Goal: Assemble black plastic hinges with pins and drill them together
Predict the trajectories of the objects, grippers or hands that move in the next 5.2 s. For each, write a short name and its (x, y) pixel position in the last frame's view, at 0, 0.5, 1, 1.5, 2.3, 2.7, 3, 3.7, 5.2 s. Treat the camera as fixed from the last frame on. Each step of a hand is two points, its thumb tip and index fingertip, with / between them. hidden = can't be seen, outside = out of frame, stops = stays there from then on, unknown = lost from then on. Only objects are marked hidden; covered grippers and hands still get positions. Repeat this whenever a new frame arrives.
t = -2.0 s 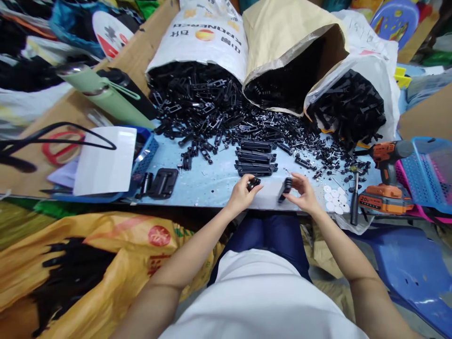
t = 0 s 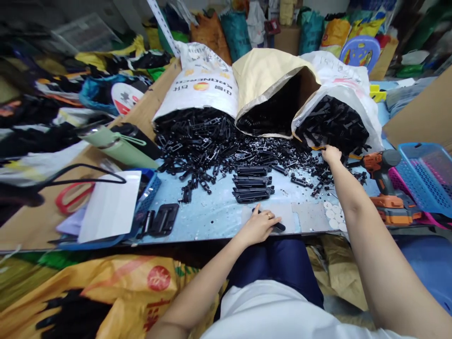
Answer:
black plastic hinge body: (271, 222) (254, 222) (261, 221) (259, 222) (258, 224) (274, 219) (274, 219) (274, 219) (276, 215)
long black plastic hinge arm: hidden (277, 191) (288, 230) (287, 230) (285, 230) (296, 227) (303, 224) stops
left hand: (270, 225)/(282, 219) (274, 205)/(276, 198) (281, 224)/(279, 216) (282, 243)/(276, 219) (280, 237)/(274, 224) (292, 189)/(296, 187) (292, 176)/(295, 178) (250, 213)/(258, 207) (259, 214)/(263, 210)
right hand: (316, 146)/(321, 146) (282, 219)/(281, 208) (291, 235)/(296, 228) (287, 235)/(292, 229) (285, 231)/(288, 226) (296, 229)/(297, 222) (316, 190)/(313, 189) (314, 174)/(316, 171) (290, 213)/(289, 213)

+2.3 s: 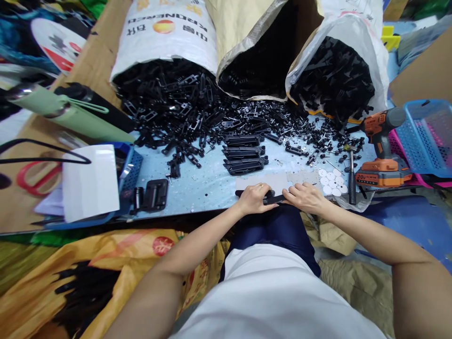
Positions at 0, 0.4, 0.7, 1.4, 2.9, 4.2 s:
black plastic hinge body: (254, 194) (270, 189) stops
long black plastic hinge arm: (281, 199) (292, 195) (299, 192) (299, 192) (299, 192) (292, 189)
left hand: (277, 205)/(270, 194) (288, 159)/(292, 156) (288, 144)/(291, 147) (245, 184)/(254, 178) (254, 185)/(259, 180) (282, 200)/(279, 186)
right hand: (281, 199)/(284, 195) (292, 197)/(293, 191) (313, 158)/(310, 157) (311, 142)/(314, 139) (286, 182)/(285, 182) (290, 195)/(285, 185)

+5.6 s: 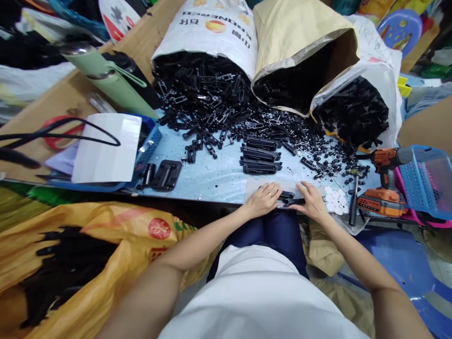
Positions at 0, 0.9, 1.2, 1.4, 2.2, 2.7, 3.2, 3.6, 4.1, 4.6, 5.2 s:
black plastic hinge body: (281, 196) (291, 265) (290, 261) (267, 196) (247, 180) stops
long black plastic hinge arm: (297, 202) (305, 266) (303, 262) hidden hidden hidden hidden hidden hidden hidden hidden
black plastic hinge body: hidden hidden hidden hidden hidden (288, 125) (292, 193) (291, 191) (287, 192) stops
short black slotted hinge link: hidden hidden hidden hidden hidden hidden hidden (219, 147) (276, 181) (282, 188) (284, 186)
left hand: (279, 203)/(279, 194) (275, 253)/(274, 245) (276, 271)/(291, 233) (272, 212)/(276, 191) (247, 136)/(242, 128) (234, 122)/(233, 120) (220, 139)/(218, 135) (219, 157)/(222, 150) (272, 184)/(277, 173) (279, 191)/(283, 178) (281, 190)/(286, 181)
right hand: (286, 206)/(289, 192) (317, 267)/(302, 253) (293, 224)/(274, 208) (277, 165)/(274, 157) (270, 93)/(275, 90) (294, 133)/(297, 132) (299, 199)/(286, 191) (295, 196)/(282, 196) (287, 182)/(279, 169) (288, 196)/(284, 177) (284, 200)/(282, 178)

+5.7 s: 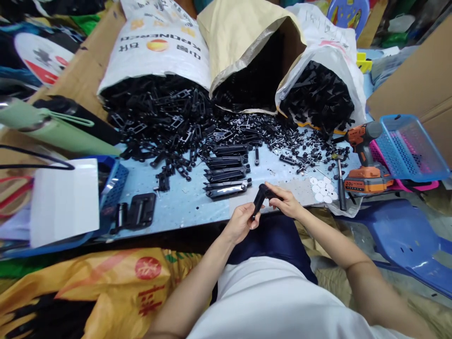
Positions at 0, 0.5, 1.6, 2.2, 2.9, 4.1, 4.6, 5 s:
black plastic hinge body: (260, 200) (260, 206) (281, 206) (269, 198) (263, 196) (262, 199) (263, 199) (254, 197)
left hand: (255, 204)/(262, 208) (256, 210)/(258, 220) (264, 224)/(258, 224) (262, 216)/(258, 204) (258, 201)/(261, 191) (262, 202)/(265, 194) (264, 201)/(267, 194) (268, 200)/(270, 194)
right hand: (270, 200)/(260, 183) (268, 212)/(257, 192) (268, 219)/(275, 207) (255, 207)/(262, 197) (265, 201)/(256, 186) (315, 129)/(322, 123) (300, 120)/(304, 116) (290, 196)/(290, 191)

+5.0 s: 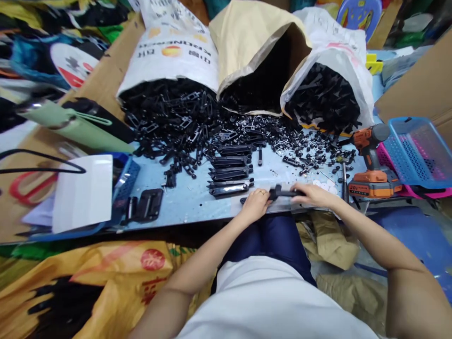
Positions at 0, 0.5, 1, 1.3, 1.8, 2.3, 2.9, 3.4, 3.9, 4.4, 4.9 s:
black plastic hinge body: (256, 198) (256, 202) (255, 204) (255, 204) (268, 199) (268, 199) (271, 199) (272, 198) (272, 201) (276, 201) (275, 277)
long black plastic hinge arm: (287, 193) (284, 208) (281, 208) (282, 205) (295, 205) (298, 202) (298, 202) (293, 204) (294, 202) (294, 201) (297, 280)
left hand: (269, 201)/(272, 195) (280, 215)/(273, 198) (277, 212)/(271, 201) (279, 213)/(272, 202) (274, 150)/(277, 152) (251, 185)/(254, 186) (252, 197)/(254, 196) (264, 204)/(266, 194) (284, 211)/(281, 195) (278, 213)/(276, 198) (236, 265)/(262, 260)
right hand: (291, 197)/(291, 193) (285, 213)/(291, 208) (283, 209)/(288, 205) (285, 207)/(291, 201) (298, 193)/(300, 190) (312, 159)/(310, 157) (292, 183)/(290, 183) (287, 195)/(288, 200) (287, 204)/(282, 198) (289, 206)/(296, 197) (287, 261)/(279, 257)

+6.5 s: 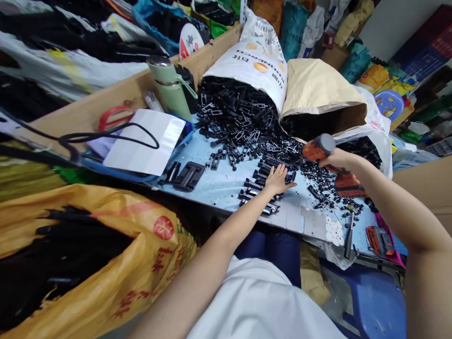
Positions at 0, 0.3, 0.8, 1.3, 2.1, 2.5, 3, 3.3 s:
orange cordless drill: (335, 165) (300, 145) (295, 148) (294, 157) (280, 171) (273, 183) (309, 169) (326, 162)
left hand: (294, 182)/(287, 169) (295, 182)/(286, 169) (296, 183)/(286, 169) (295, 199)/(283, 180) (292, 204)/(282, 185) (291, 204)/(282, 184) (287, 191)/(279, 175) (283, 179)/(279, 166)
right hand: (318, 167)/(318, 164) (280, 153)/(289, 152) (282, 158)/(287, 156) (279, 170)/(285, 168) (268, 186)/(268, 183) (267, 196)/(267, 194) unknown

